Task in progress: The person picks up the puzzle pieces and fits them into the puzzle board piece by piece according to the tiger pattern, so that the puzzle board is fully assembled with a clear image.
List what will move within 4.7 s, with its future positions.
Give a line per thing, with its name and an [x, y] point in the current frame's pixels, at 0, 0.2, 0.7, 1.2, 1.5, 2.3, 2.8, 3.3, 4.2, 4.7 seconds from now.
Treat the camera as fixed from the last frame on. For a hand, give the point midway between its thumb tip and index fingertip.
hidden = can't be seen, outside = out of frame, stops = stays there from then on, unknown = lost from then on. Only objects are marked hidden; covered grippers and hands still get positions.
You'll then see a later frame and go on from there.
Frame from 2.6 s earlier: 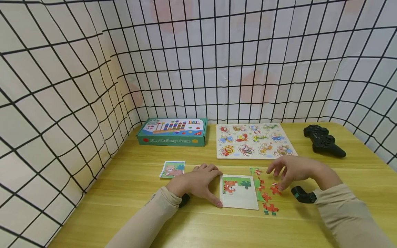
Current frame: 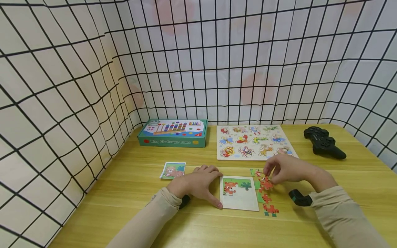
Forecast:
orange jigsaw piece: [267, 184] [263, 184] [250, 189] [240, 193] stops
right hand: [271, 179] [266, 178] [253, 183] [244, 188] [242, 189] [242, 192] [240, 192] [239, 192] [251, 180] [261, 176]

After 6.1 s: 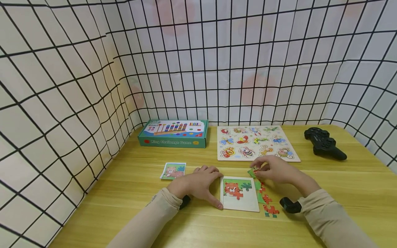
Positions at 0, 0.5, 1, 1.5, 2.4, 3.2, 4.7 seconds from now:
green corner jigsaw piece with tiger paw: [254, 172] [246, 181] [234, 197] [231, 199] stops
right hand: [255, 170] [247, 178] [237, 193] [232, 195] [230, 200] [236, 194] [261, 185]

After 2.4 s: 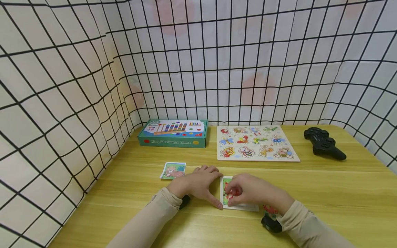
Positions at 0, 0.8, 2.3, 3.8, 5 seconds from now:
green and orange edge jigsaw piece: hidden hidden [260, 185] [249, 191] [239, 201]
right hand: [230, 200] [236, 194] [261, 185] [245, 183] [242, 199]

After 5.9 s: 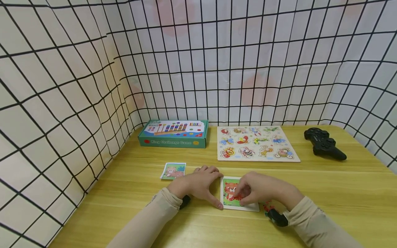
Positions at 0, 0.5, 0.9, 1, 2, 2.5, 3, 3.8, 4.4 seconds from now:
green and orange corner jigsaw piece: [264, 200] [264, 200] [264, 200] [264, 200] [264, 198] [264, 198] [263, 197] [260, 194] [257, 192]
right hand: [240, 201] [243, 196] [257, 190] [259, 191] [266, 197] [265, 196] [263, 192] [257, 186] [257, 190]

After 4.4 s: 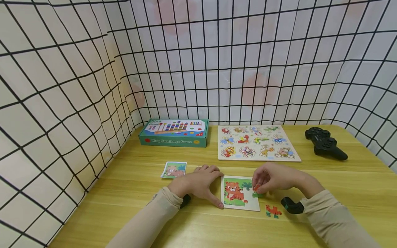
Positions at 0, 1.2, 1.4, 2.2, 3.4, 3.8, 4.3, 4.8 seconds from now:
green and orange corner jigsaw piece: [257, 192] [249, 200] stops
orange and dark green jigsaw piece: [273, 211] [273, 211] [273, 211] [273, 211] [272, 210] [272, 210] [272, 206] [266, 197]
right hand: [257, 189] [249, 198] [250, 199] [250, 201] [274, 210] [273, 210] [271, 202] [262, 194]

